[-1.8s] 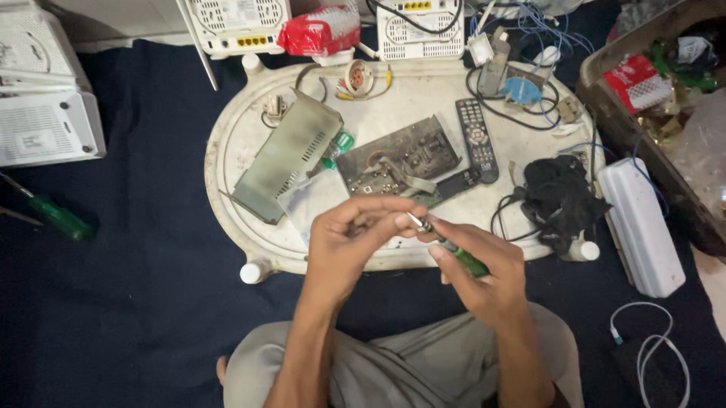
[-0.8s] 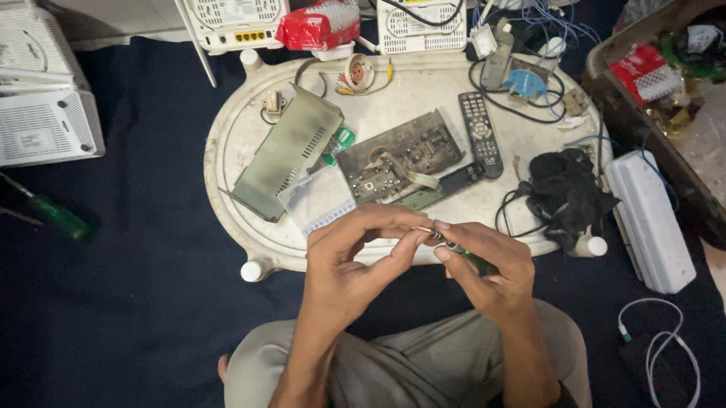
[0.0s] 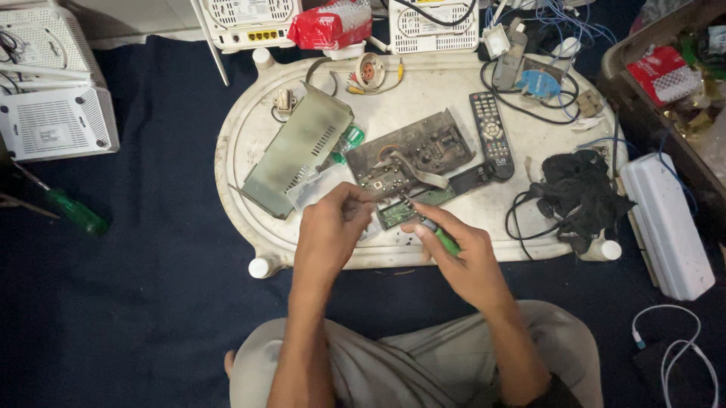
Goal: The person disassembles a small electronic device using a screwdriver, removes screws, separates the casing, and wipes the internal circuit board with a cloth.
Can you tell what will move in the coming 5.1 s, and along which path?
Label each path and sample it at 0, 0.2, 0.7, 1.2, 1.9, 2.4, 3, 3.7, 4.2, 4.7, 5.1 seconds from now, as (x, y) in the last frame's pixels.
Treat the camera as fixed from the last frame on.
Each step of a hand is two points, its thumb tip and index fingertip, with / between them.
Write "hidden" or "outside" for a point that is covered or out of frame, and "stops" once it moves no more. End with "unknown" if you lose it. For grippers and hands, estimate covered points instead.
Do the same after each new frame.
green-handled precision screwdriver: (434, 230) (427, 235) (409, 235) (403, 237) (398, 238) (398, 234) (395, 235) (392, 238) (407, 228) (437, 223) (445, 226)
small metal screwdriver bit: hidden hidden hidden hidden hidden hidden hidden hidden (367, 194) (402, 193) (411, 196)
left hand: (369, 209)/(364, 202) (346, 203)/(343, 202) (357, 195)/(353, 196) (344, 195)/(342, 199) (348, 201)/(346, 201) (350, 202)/(349, 204) (334, 206)/(336, 208) (340, 208)/(341, 204) (363, 189)/(357, 183) (395, 202)/(392, 183) (403, 200)/(398, 180)
right hand: (420, 234)/(415, 202) (413, 242)/(408, 212) (404, 241)/(400, 220) (401, 245)/(393, 223) (395, 244)/(390, 223) (395, 242)/(392, 222) (393, 243)/(387, 222) (388, 244)/(385, 225) (396, 233)/(391, 210) (427, 229)/(424, 203) (432, 232)/(431, 204)

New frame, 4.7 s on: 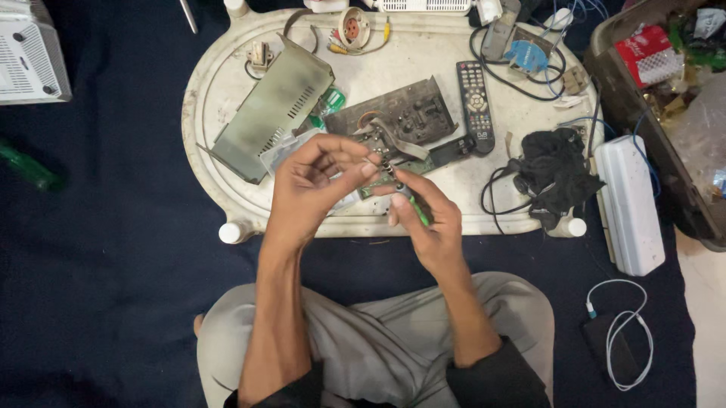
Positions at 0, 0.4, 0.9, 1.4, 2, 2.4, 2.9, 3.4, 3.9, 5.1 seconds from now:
green-handled precision screwdriver: (408, 195) (416, 199) (415, 198) (421, 194) (431, 195) (432, 194) (436, 196) (424, 164) (407, 146) (404, 154)
small metal screwdriver bit: (372, 161) (380, 165) (379, 162) (387, 163) (391, 172) (392, 177) (393, 177) (394, 172) hidden hidden
left hand: (364, 171)/(362, 149) (372, 168)/(367, 147) (371, 165)/(370, 149) (377, 162)/(377, 148) (383, 170)/(384, 163) (382, 174)/(387, 169) (386, 175)/(388, 171) (392, 185)/(390, 174) (382, 189)/(387, 177) (375, 182)/(384, 169)
right hand: (397, 201)/(395, 173) (402, 204)/(403, 175) (400, 202)/(401, 173) (405, 193)/(404, 165) (418, 199)/(419, 182) (419, 197)/(426, 177) (422, 197)/(425, 183) (420, 172)/(426, 156) (402, 156)/(403, 135) (394, 169)/(398, 156)

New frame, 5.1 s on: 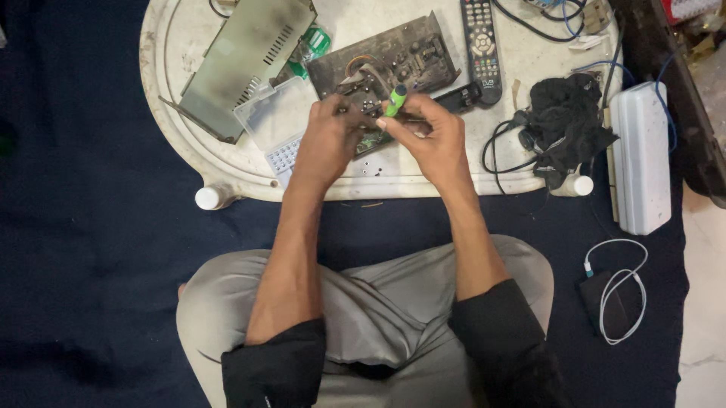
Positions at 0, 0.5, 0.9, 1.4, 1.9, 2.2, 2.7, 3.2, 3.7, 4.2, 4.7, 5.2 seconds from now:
left hand: (361, 137)/(371, 122) (399, 111)/(407, 88) (406, 116)/(400, 102) (401, 119)/(414, 93) (400, 114)/(414, 88) (400, 117)/(408, 88) (401, 115)/(398, 89) (400, 116)/(400, 89) (400, 113)/(398, 86) stops
right hand: (383, 123)/(387, 106) (392, 133)/(389, 118) (389, 141)/(396, 124) (393, 138)/(394, 126) (390, 139)/(395, 126) (390, 141)/(392, 128) stops

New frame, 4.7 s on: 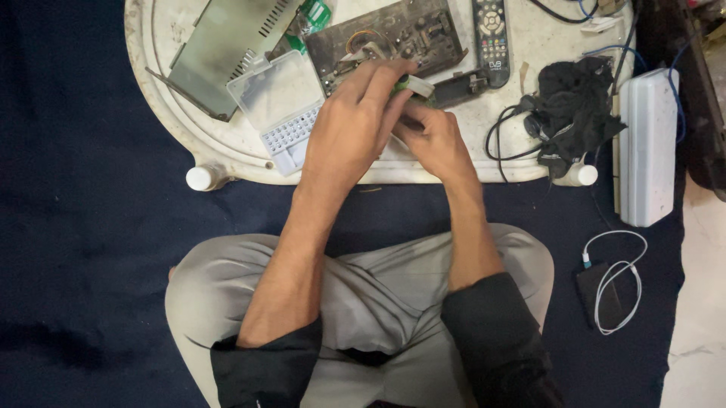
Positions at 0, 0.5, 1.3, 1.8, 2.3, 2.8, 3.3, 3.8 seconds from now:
left hand: (407, 93)/(408, 63) (405, 96)/(405, 61) (409, 100)/(389, 83) (410, 96)/(415, 67) (407, 94)/(409, 62) stops

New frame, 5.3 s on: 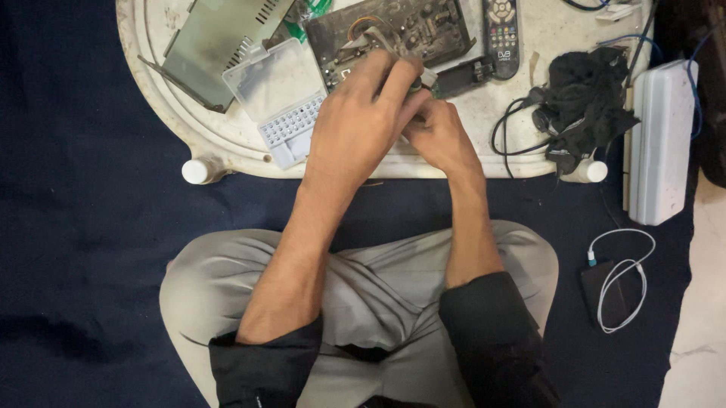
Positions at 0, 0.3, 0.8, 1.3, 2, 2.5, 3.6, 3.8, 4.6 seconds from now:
green-handled precision screwdriver: (415, 85) (414, 83) (409, 83) (401, 82) (408, 86) (407, 86) (412, 84) (412, 83) (425, 65)
left hand: (423, 94)/(413, 68) (423, 92)/(413, 67) (414, 95)/(408, 64) (412, 87)/(400, 56) (416, 94)/(412, 67) (414, 96)/(414, 64) (419, 94)/(415, 61) (420, 95)/(415, 62) (375, 107)/(372, 99)
right hand: (402, 124)/(403, 113) (400, 123)/(404, 115) (402, 124)/(401, 115) (392, 120)/(393, 105) (401, 121)/(403, 115) (398, 121)/(401, 114) (399, 120)/(398, 115) (397, 120)/(399, 115) (400, 104)/(392, 93)

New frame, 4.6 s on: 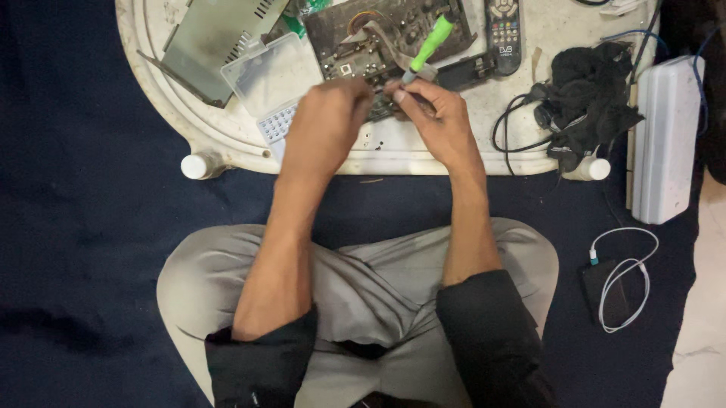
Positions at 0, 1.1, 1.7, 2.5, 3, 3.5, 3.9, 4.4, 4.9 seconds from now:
green-handled precision screwdriver: (422, 57) (416, 48) (415, 48) (426, 54) (434, 61) (432, 58) (446, 56) (388, 65) (377, 69)
left hand: (372, 99)/(368, 91) (372, 101)/(370, 94) (371, 106)/(368, 98) (384, 140)/(378, 127) (386, 120)/(388, 100) (378, 111)/(372, 96) (368, 107)/(372, 94) (287, 91)/(291, 90) (289, 93)/(291, 93)
right hand: (397, 96)/(389, 86) (397, 97)/(392, 87) (398, 98)/(393, 90) (406, 104)/(403, 100) (403, 108)/(397, 99) (395, 99)/(389, 94) (407, 85)/(397, 79) (354, 102)/(349, 96) (344, 106)/(341, 95)

